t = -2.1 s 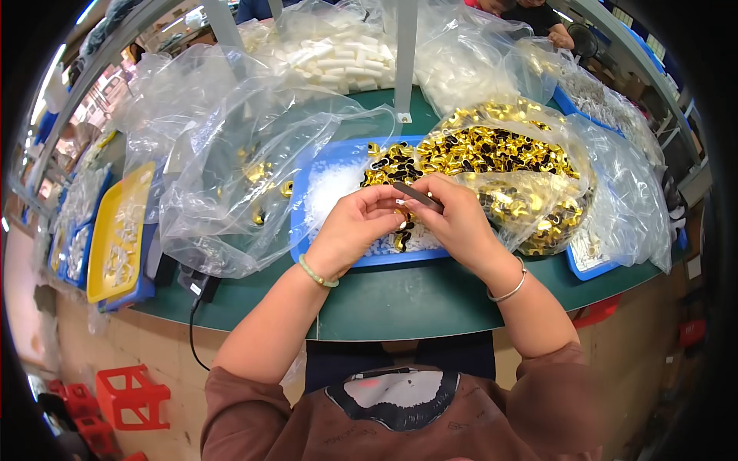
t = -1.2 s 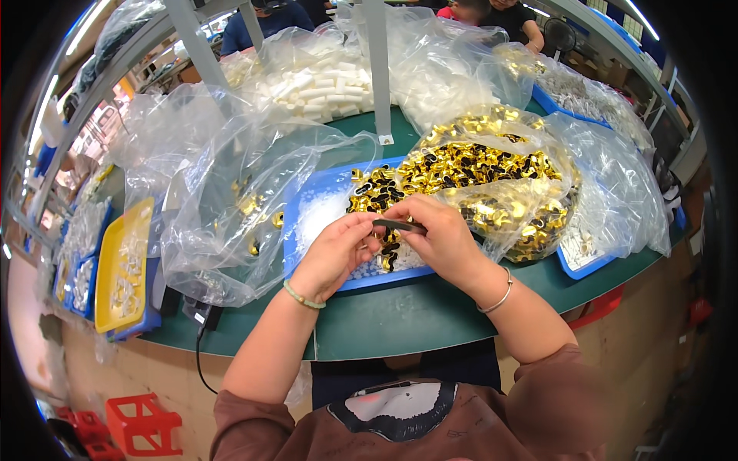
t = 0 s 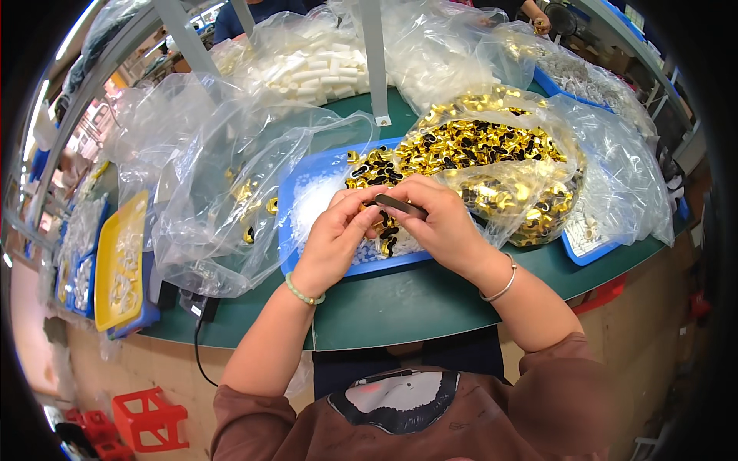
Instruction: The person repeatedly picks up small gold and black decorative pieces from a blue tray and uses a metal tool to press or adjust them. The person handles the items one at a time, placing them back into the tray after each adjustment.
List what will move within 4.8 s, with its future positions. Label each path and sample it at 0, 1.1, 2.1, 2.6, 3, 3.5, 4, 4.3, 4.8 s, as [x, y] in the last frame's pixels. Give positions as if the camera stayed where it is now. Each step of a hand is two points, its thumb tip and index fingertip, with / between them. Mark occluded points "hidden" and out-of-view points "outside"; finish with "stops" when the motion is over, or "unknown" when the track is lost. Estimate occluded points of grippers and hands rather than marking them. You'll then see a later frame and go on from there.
metal tweezers: [402, 206] [409, 203] [401, 186] [397, 185] [394, 189] [395, 190] [424, 181] [452, 180] [424, 202]
right hand: [400, 215]/[387, 200] [395, 209]/[398, 194] [394, 202]/[398, 193] [393, 201]/[398, 196] [391, 206]/[397, 197] [388, 209]/[392, 198] [407, 181]/[407, 185] [446, 155]/[434, 187] [401, 208]/[398, 197]

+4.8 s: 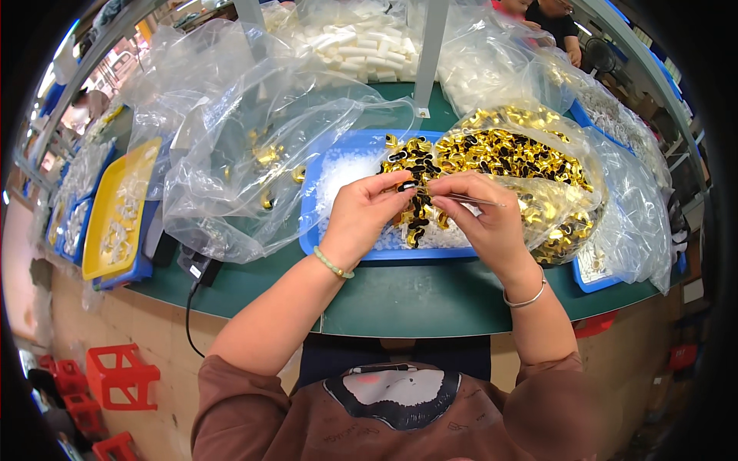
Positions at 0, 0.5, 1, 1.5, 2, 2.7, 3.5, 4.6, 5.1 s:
metal tweezers: [464, 199] [460, 198] [457, 216] [466, 180] [471, 180] [468, 178] [467, 180] [461, 191] [457, 198]
small gold and black piece: [408, 186] [410, 191] [410, 191] [413, 192] [415, 192] [410, 192] [411, 193] [409, 202] [410, 206]
left hand: [409, 195]/[409, 177] [411, 200]/[413, 182] [409, 200]/[411, 182] [408, 198]/[414, 183] [407, 192]/[418, 174] [404, 185]/[416, 171] [406, 189]/[417, 176] [407, 193]/[418, 183] [409, 198]/[420, 188]
right hand: [440, 201]/[440, 190] [438, 201]/[439, 189] [435, 211]/[432, 202] [450, 181]/[449, 177] [454, 181]/[454, 174] [452, 176]/[452, 173] [451, 175]/[452, 174] [438, 196]/[442, 188] [437, 200]/[441, 195]

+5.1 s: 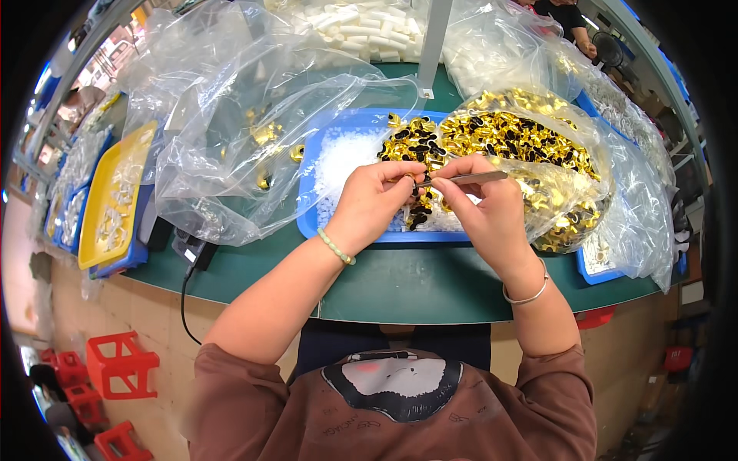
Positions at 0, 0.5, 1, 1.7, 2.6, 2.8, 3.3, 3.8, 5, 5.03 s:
metal tweezers: [462, 180] [475, 177] [460, 184] [456, 190] [459, 185] [456, 186] [454, 191] [456, 195] [457, 183] [457, 183]
right hand: [441, 181]/[445, 175] [451, 178]/[454, 171] [439, 185]/[442, 177] [437, 194]/[441, 184] [438, 187]/[442, 177] [435, 189]/[440, 179] [433, 190]/[436, 181] [429, 192]/[433, 179] [433, 181]/[437, 173] [433, 180]/[437, 173]

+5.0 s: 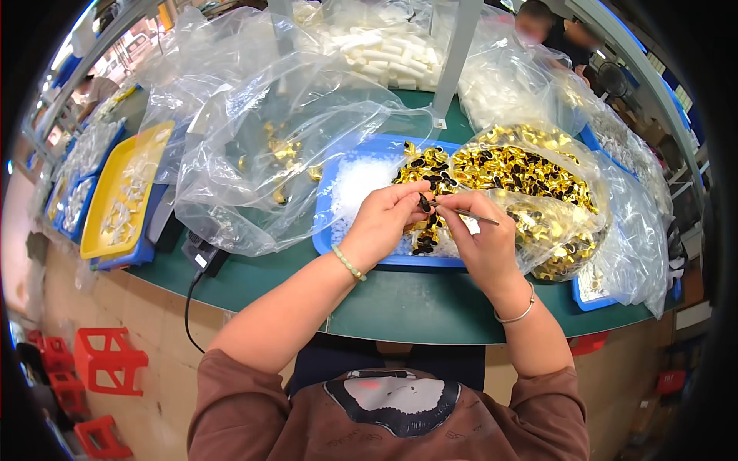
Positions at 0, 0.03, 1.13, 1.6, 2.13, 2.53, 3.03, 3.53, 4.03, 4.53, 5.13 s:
metal tweezers: [466, 213] [466, 213] [413, 244] [412, 235] [410, 224] [409, 216] [458, 184] [454, 186] [450, 190] [443, 180] [448, 187]
small gold and black piece: [424, 203] [424, 202] [408, 164] [407, 168] [403, 167] [405, 170] [421, 176] [420, 179] [418, 180] [413, 178] [419, 180]
left hand: [418, 195]/[428, 186] [417, 195]/[427, 185] [396, 161]/[403, 156] [393, 164]/[402, 161] [391, 171]/[397, 167] [394, 167]/[403, 164] [408, 177]/[420, 177] [411, 178]/[423, 178] [407, 180]/[416, 177] [403, 178]/[412, 178] [408, 179]/[424, 178]
right hand: [443, 210]/[448, 203] [443, 209]/[448, 203] [419, 241]/[408, 230] [403, 241]/[405, 241] [408, 235]/[409, 234] [416, 217]/[414, 208] [437, 182]/[437, 178] [436, 184]/[436, 176] [436, 189]/[435, 178] [434, 186]/[432, 178] [434, 192]/[429, 183]

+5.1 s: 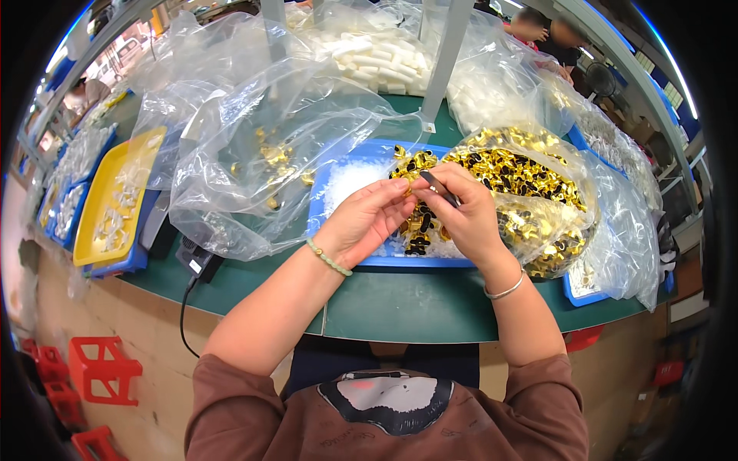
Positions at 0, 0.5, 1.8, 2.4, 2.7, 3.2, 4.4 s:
metal tweezers: [439, 189] [438, 189] [445, 195] [454, 190] [460, 185] [459, 193] [467, 200]
small gold and black piece: [411, 182] [411, 189] [415, 202] [416, 190] stops
left hand: [399, 182]/[416, 181] [403, 184]/[417, 185] [416, 211]/[421, 199] [415, 202]/[414, 181] stops
right hand: [425, 193]/[420, 186] [425, 195]/[421, 187] [430, 208]/[424, 192] [431, 202]/[428, 181] [435, 199]/[469, 205] [435, 202]/[432, 184] [437, 205]/[431, 187]

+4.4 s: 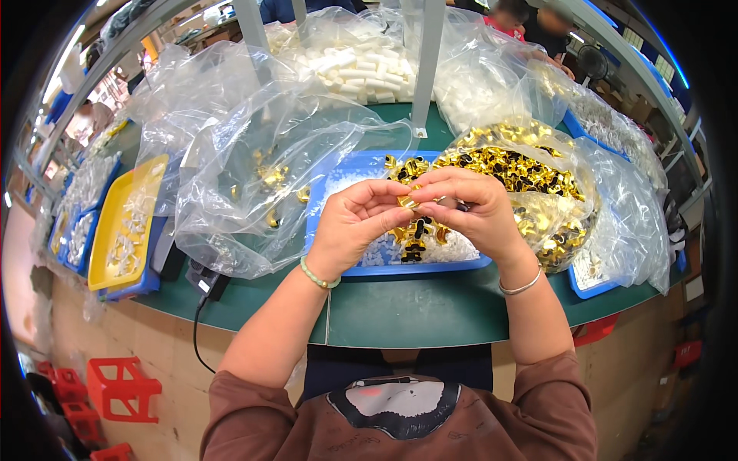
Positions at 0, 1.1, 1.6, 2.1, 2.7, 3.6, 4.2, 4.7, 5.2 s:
metal tweezers: [454, 204] [451, 192] [452, 198] [452, 194] [450, 217] [443, 238] [462, 203] [456, 207] [454, 214]
small gold and black piece: [407, 201] [409, 197] [383, 192] hidden hidden hidden hidden hidden hidden
small gold and black piece: hidden hidden hidden hidden hidden [409, 190] [427, 199] stops
left hand: [403, 212]/[406, 190] [401, 202]/[412, 186] [378, 202]/[378, 189] [358, 216]/[361, 202] [421, 238]/[424, 226] [411, 197]/[416, 184] [415, 200]/[425, 187] [424, 213]/[430, 204] [423, 215]/[430, 208]
right hand: [426, 212]/[418, 195] [424, 206]/[422, 190] [427, 198]/[418, 175] [433, 186]/[434, 176] [424, 202]/[426, 197] [448, 242]/[445, 231] [448, 206]/[448, 200] [443, 208]/[447, 209] [440, 217]/[439, 202]

